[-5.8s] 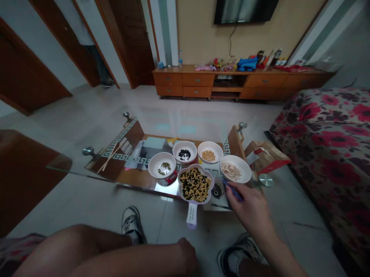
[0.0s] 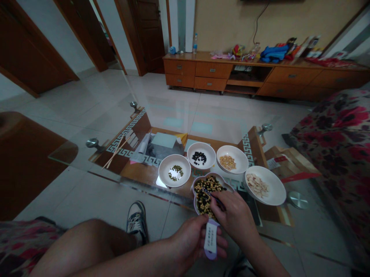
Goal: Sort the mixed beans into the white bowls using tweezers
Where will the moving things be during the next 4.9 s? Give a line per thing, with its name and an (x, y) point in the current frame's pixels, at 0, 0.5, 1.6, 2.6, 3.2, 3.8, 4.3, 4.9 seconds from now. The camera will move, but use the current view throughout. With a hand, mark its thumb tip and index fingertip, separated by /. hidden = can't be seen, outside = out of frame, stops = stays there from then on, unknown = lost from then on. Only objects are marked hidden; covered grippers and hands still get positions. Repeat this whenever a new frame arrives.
purple tweezers: (215, 199) (248, 181) (227, 196) (227, 193) (231, 189) (246, 181) (232, 188) (225, 194)
right hand: (214, 198)/(210, 197) (245, 178)/(244, 175) (225, 193)/(222, 192) (224, 191)/(222, 189) (229, 188)/(227, 185) (242, 179)/(242, 175) (229, 187)/(226, 183) (225, 194)/(222, 194)

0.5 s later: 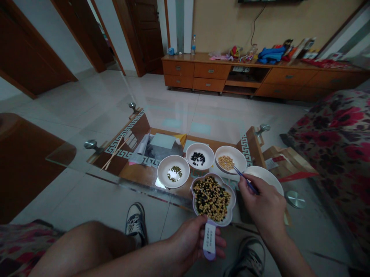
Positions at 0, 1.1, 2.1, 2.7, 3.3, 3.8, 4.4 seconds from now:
purple tweezers: (246, 181) (225, 196) (225, 194) (230, 189) (244, 181) (230, 188) (224, 194)
right hand: (243, 179)/(242, 175) (224, 194)/(220, 193) (223, 191)/(221, 190) (228, 188)/(225, 185) (240, 180)/(240, 175) (227, 188)/(225, 183) (224, 194)/(221, 194)

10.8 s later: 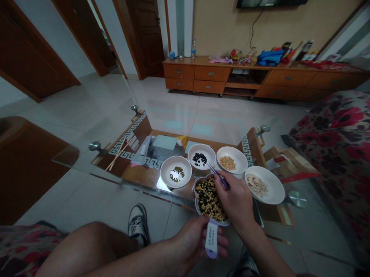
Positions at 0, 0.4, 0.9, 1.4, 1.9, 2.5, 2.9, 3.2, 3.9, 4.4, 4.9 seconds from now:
purple tweezers: (219, 177) (220, 192) (219, 197) (215, 197) (214, 196) (214, 196) (217, 193) (218, 182) (223, 189) (222, 196) (221, 198)
right hand: (218, 176)/(215, 172) (218, 189)/(215, 187) (217, 195)/(214, 193) (213, 195)/(210, 193) (213, 195)/(209, 193) (213, 195)/(209, 194) (215, 191)/(211, 189) (216, 181)/(213, 177) (220, 187)/(217, 181) (222, 196)/(218, 194) (220, 197)/(217, 197)

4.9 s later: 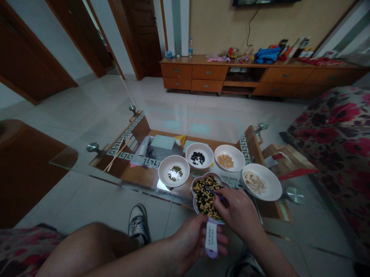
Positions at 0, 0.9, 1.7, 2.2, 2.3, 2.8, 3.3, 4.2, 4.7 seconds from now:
purple tweezers: (219, 196) (218, 197) (218, 196) (218, 181) (216, 176) (224, 183) (223, 191) (217, 194) (217, 194)
right hand: (218, 195)/(215, 196) (217, 196)/(215, 196) (217, 195)/(215, 197) (215, 178)/(212, 176) (214, 177)/(212, 173) (221, 182)/(219, 179) (220, 189)/(218, 188) (215, 193)/(212, 193) (215, 193)/(212, 193)

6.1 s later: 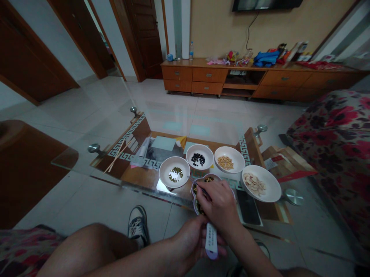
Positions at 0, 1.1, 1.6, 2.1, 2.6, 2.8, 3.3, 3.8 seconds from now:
purple tweezers: (202, 191) (216, 195) (216, 197) (216, 197) (218, 195) (227, 187) (240, 179) (223, 190)
right hand: (200, 187)/(196, 187) (215, 193)/(211, 193) (214, 196)/(212, 198) (214, 196)/(212, 198) (216, 192)/(213, 193) (224, 184)/(222, 183) (237, 177)/(236, 174) (220, 188)/(217, 185)

